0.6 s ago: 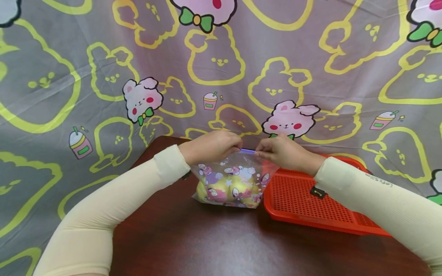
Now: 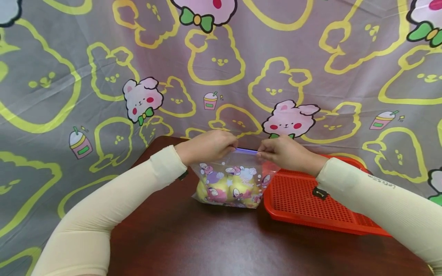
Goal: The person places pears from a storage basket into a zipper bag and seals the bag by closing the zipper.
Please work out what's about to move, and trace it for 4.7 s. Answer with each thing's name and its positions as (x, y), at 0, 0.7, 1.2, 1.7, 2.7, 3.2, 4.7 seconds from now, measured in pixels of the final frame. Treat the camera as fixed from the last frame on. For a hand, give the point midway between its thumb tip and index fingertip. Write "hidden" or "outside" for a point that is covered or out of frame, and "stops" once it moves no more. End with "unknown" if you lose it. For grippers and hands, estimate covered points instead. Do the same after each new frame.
left hand: (234, 150) (234, 149) (234, 145) (234, 144) (232, 147) (229, 147) (219, 148)
right hand: (258, 158) (257, 156) (249, 152) (242, 147) (241, 151) stops

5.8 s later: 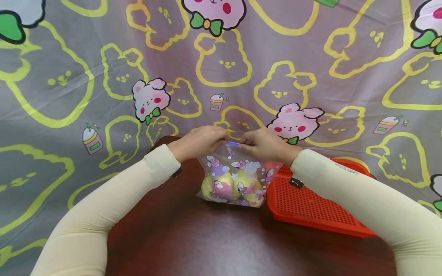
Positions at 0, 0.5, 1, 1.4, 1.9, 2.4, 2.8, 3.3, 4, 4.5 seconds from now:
left hand: (226, 143) (226, 143) (224, 145) (223, 147) (221, 147) (220, 145) (217, 144) (215, 143) stops
right hand: (239, 149) (233, 146) (233, 149) (232, 151) (233, 150) (235, 149) (235, 148) (235, 147) (234, 147) (227, 143)

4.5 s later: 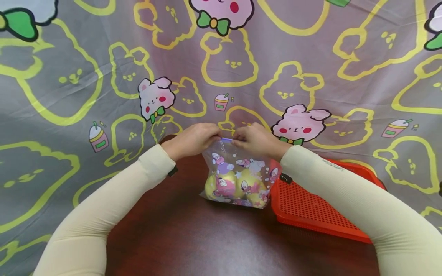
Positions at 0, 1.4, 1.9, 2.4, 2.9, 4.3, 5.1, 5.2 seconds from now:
left hand: (221, 140) (218, 142) (216, 143) (213, 144) (211, 144) stops
right hand: (232, 143) (226, 145) (226, 146) (227, 148) (228, 149) (257, 151) (285, 152) (286, 152)

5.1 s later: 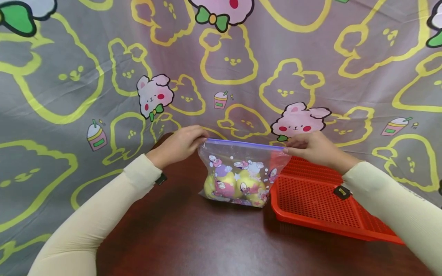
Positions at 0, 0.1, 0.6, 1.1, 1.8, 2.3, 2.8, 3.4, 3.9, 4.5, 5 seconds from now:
clear printed zipper bag of pears: (239, 174) (239, 174) (239, 174) (239, 174) (239, 174) (239, 174) (239, 174) (240, 174) (239, 175) (234, 175) (227, 180)
left hand: (207, 141) (207, 141) (206, 143) (201, 142) (202, 147) (202, 145) (202, 144) (201, 143) (200, 142) (194, 142) (184, 144)
right hand: (285, 150) (285, 150) (287, 152) (287, 152) (286, 151) (289, 152) (288, 155) (289, 156) (289, 155) (285, 157) (278, 163)

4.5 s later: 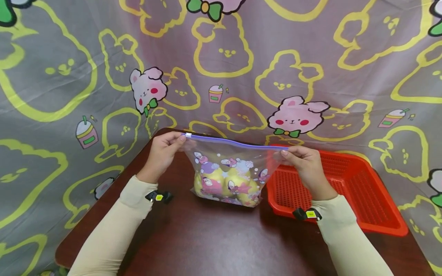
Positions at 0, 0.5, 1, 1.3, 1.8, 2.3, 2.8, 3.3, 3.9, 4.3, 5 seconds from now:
clear printed zipper bag of pears: (230, 172) (222, 177) (216, 184) (214, 187) (209, 197) (211, 190) (210, 187) (213, 183) (215, 179) stops
left hand: (188, 139) (178, 141) (169, 147) (165, 150) (160, 157) (166, 149) (169, 144) (177, 138) (183, 134) (186, 134) (196, 134)
right hand: (281, 153) (274, 159) (270, 168) (269, 173) (266, 181) (263, 168) (261, 161) (261, 156) stops

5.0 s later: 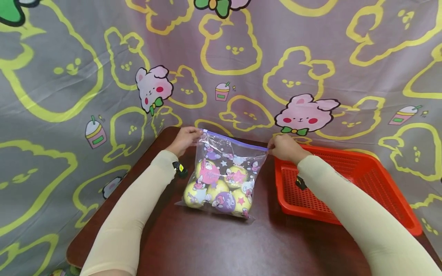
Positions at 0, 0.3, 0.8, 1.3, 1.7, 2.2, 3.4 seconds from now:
left hand: (202, 133) (204, 135) (204, 138) (204, 140) (203, 140) (201, 139) (174, 142)
right hand: (268, 152) (268, 154) (269, 153) (268, 152) (266, 152) (266, 150) (310, 158)

